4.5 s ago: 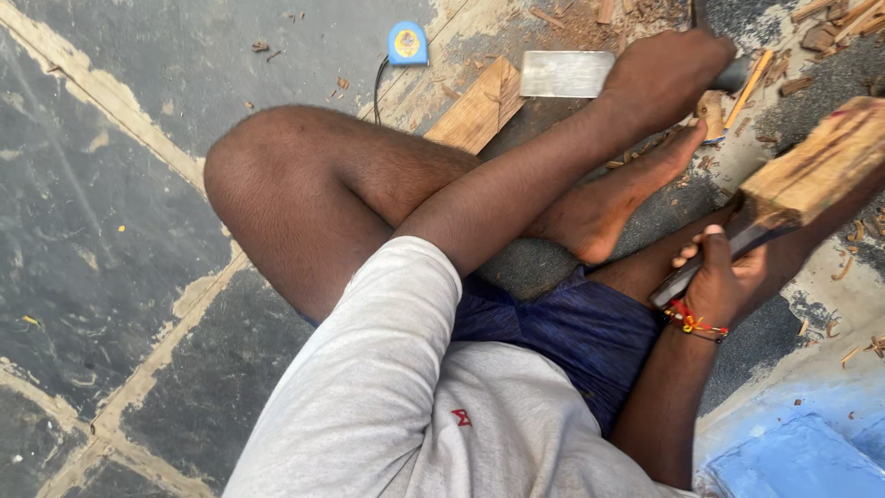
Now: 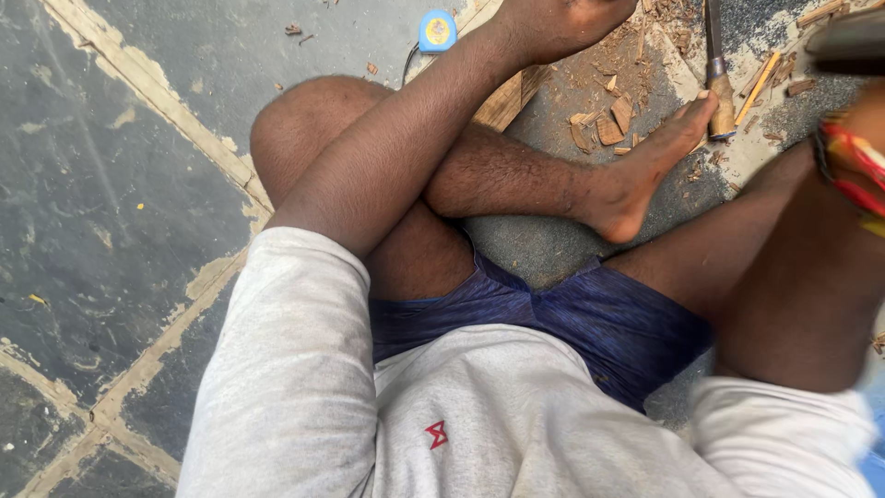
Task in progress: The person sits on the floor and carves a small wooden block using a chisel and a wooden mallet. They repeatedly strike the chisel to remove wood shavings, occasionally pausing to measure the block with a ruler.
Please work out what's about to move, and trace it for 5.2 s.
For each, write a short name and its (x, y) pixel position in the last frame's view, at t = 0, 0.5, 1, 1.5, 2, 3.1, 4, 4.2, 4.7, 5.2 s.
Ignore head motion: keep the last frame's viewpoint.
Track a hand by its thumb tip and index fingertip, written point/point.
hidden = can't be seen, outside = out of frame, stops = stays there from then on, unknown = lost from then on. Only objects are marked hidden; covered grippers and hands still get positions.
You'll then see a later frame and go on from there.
wooden mallet: (846, 39) (778, 59) (623, 32) outside stops
wide-bladed steel chisel: hidden hidden (599, 6) (605, 126) (593, 73) (570, 145) (541, 98) (558, 140) (548, 110) (553, 117)
flat wooden block: (503, 97) (503, 97) (503, 97) (503, 97) (537, 119) (503, 91) (502, 119) (501, 118) (498, 114) (502, 110)
right hand: (801, 64)/(824, 42) (664, 116)/(680, 122) (586, 92)/(622, 70) (651, 79)/(621, 51) (594, 95)/(578, 93) (586, 187)/(589, 138) (556, 148)/(564, 98) (569, 156)/(578, 101) (567, 159)/(574, 110) (561, 153)/(562, 129)

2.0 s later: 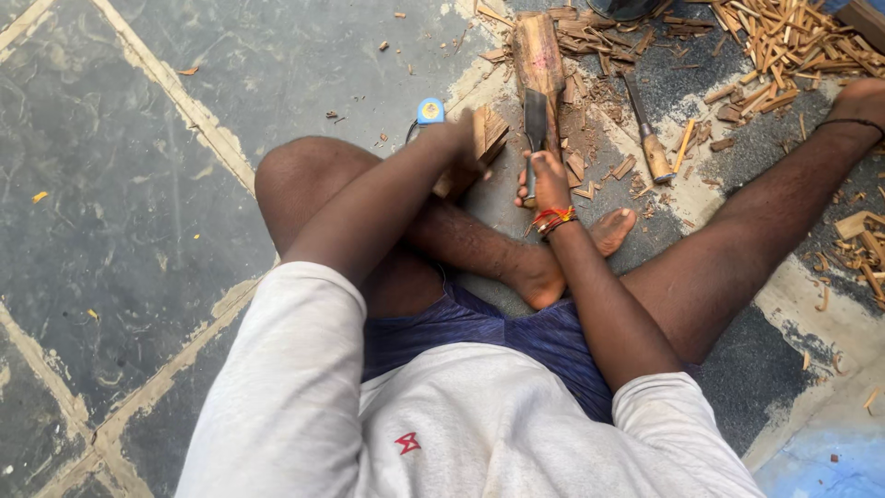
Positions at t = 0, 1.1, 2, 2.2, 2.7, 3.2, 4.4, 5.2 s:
wide-bladed steel chisel: (535, 136) (522, 184) (495, 149) (508, 174) (501, 158) (505, 163) (489, 137) (482, 126)
flat wooden block: (481, 142) (460, 132) (460, 152) (460, 153) (458, 151) (461, 148) (462, 143) (459, 140)
left hand: (484, 170)/(471, 103) (461, 173)/(437, 166) (467, 179)/(439, 164) (467, 181)/(439, 166) (469, 180)/(439, 169) (467, 176)/(439, 166) stops
right hand: (538, 151)/(527, 152) (538, 216)/(536, 178) (509, 185)/(512, 148) (518, 187)/(519, 145) (520, 194)/(520, 156) (514, 188)/(514, 171) (507, 171)/(505, 154) (498, 159)/(496, 145)

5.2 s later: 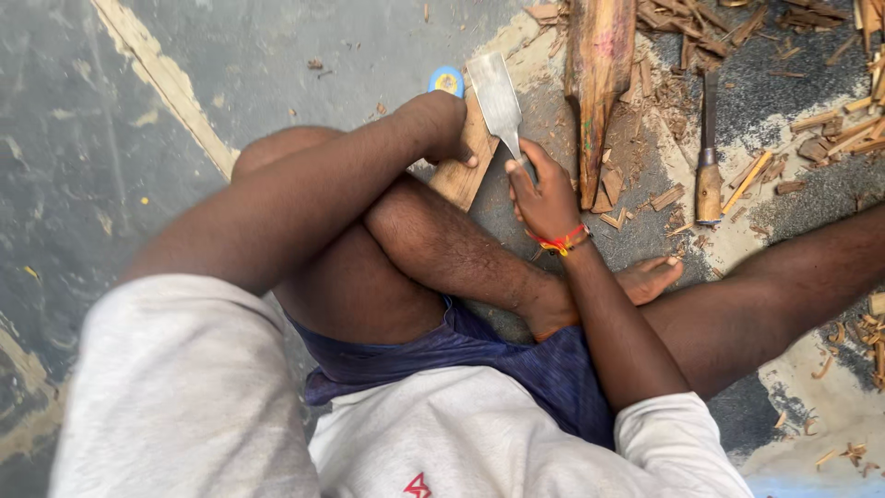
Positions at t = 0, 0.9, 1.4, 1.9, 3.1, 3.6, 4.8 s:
wide-bladed steel chisel: (503, 122) (531, 157) (515, 159) (525, 166) (528, 166) (526, 174) (531, 173)
flat wooden block: (466, 162) (465, 141) (461, 157) (462, 162) (466, 145) (465, 133) (470, 135)
left hand: (471, 171)/(440, 147) (450, 104)/(448, 96) (476, 167)/(446, 108) (495, 136)/(461, 83) (490, 146)/(475, 63) (467, 115)/(453, 97) (478, 109)/(458, 92)
right hand: (513, 172)/(516, 148) (529, 210)/(540, 170) (517, 216)/(538, 157) (523, 218)/(548, 162) (523, 217)/(549, 164) (531, 226)/(550, 174) (537, 222)/(553, 169)

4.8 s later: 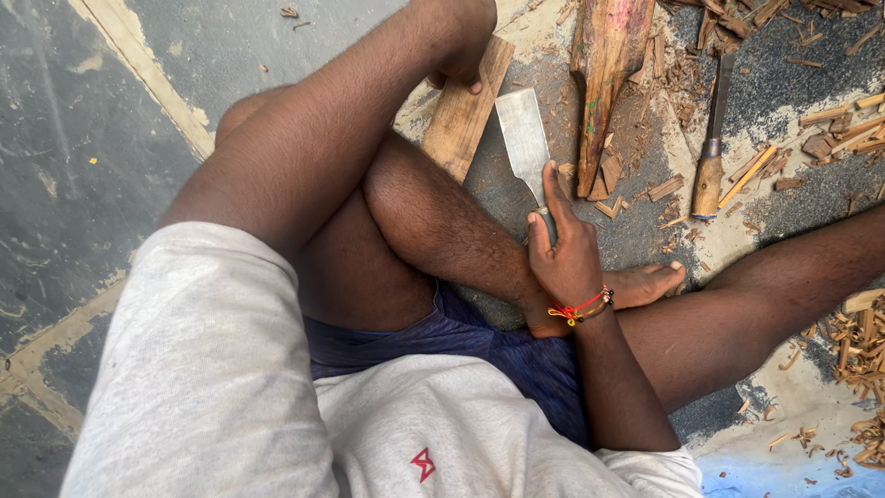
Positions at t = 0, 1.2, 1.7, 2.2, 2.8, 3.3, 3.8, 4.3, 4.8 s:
wide-bladed steel chisel: (530, 162) (525, 154) (528, 156) (528, 157) (524, 149) (522, 123) (532, 148) (513, 103) (514, 79)
left hand: (474, 85)/(452, 63) (470, 79)/(437, 77) (470, 81)/(436, 78) (471, 83)/(437, 81) (470, 97)/(430, 80) (470, 93)/(435, 70) (478, 92)/(443, 64) stops
right hand: (533, 215)/(554, 159) (532, 208)/(554, 153) (533, 207)/(558, 153) (531, 213)/(554, 157) (528, 198)/(546, 142) (530, 181)/(547, 126) (538, 188)/(554, 133) (526, 162)/(539, 108) (527, 144)/(541, 87)

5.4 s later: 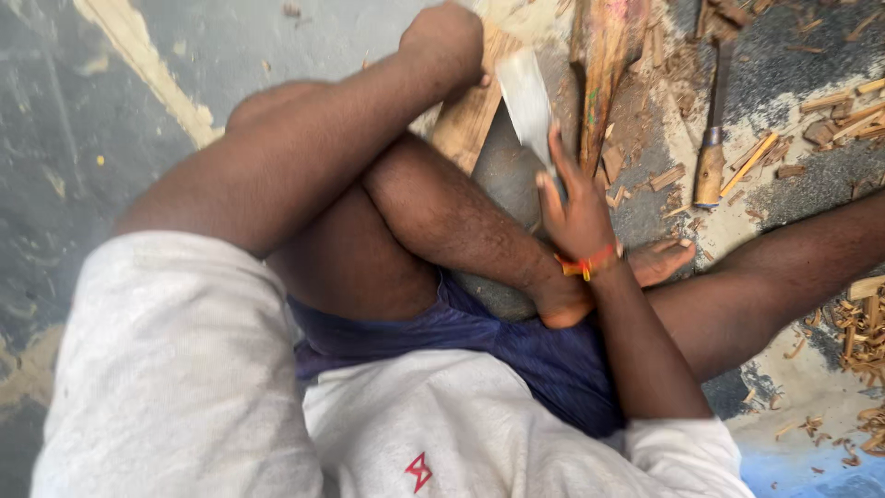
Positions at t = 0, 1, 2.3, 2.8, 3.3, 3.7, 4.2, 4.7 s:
wide-bladed steel chisel: (532, 127) (520, 87) (535, 115) (535, 91) (529, 117) (539, 134) (534, 134) (534, 122)
flat wooden block: (472, 108) (459, 90) (474, 106) (466, 78) (465, 79) (472, 89) stops
left hand: (479, 91)/(449, 59) (481, 82)/(454, 50) (486, 84)/(453, 56) (483, 84)/(445, 60) (486, 107)/(435, 30) (481, 114)/(438, 38) (485, 112)/(444, 30) (485, 114)/(448, 46)
right hand: (537, 163)/(552, 109) (538, 160)/(550, 105) (540, 162)/(559, 104) (527, 150)/(527, 125) (536, 173)/(535, 148) (546, 190)/(543, 169) (543, 189)/(540, 170) (541, 175)/(539, 160)

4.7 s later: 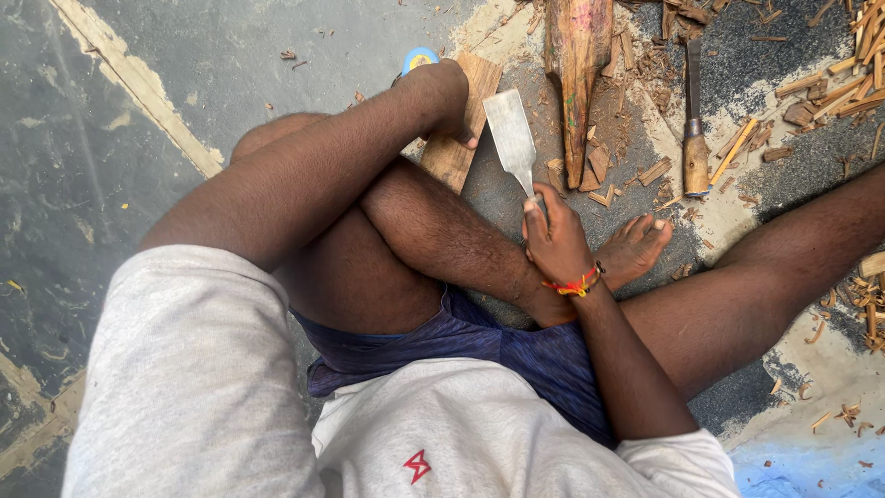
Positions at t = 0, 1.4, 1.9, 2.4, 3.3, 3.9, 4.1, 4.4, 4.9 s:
wide-bladed steel chisel: (516, 155) (519, 154) (509, 133) (515, 159) (511, 163) (510, 152) (501, 129) (513, 149) (514, 147)
left hand: (470, 152)/(429, 93) (471, 149)/(440, 100) (469, 156)/(435, 121) (470, 152)/(437, 124) (467, 150)/(432, 107) (465, 147)/(435, 103) stops
right hand: (528, 204)/(526, 189) (532, 192)/(525, 168) (521, 167)/(515, 147) (529, 207)/(519, 201) (521, 206)/(509, 192) (520, 198)/(509, 186) (515, 184)/(506, 171) (525, 200)/(513, 187) (524, 192)/(515, 183)

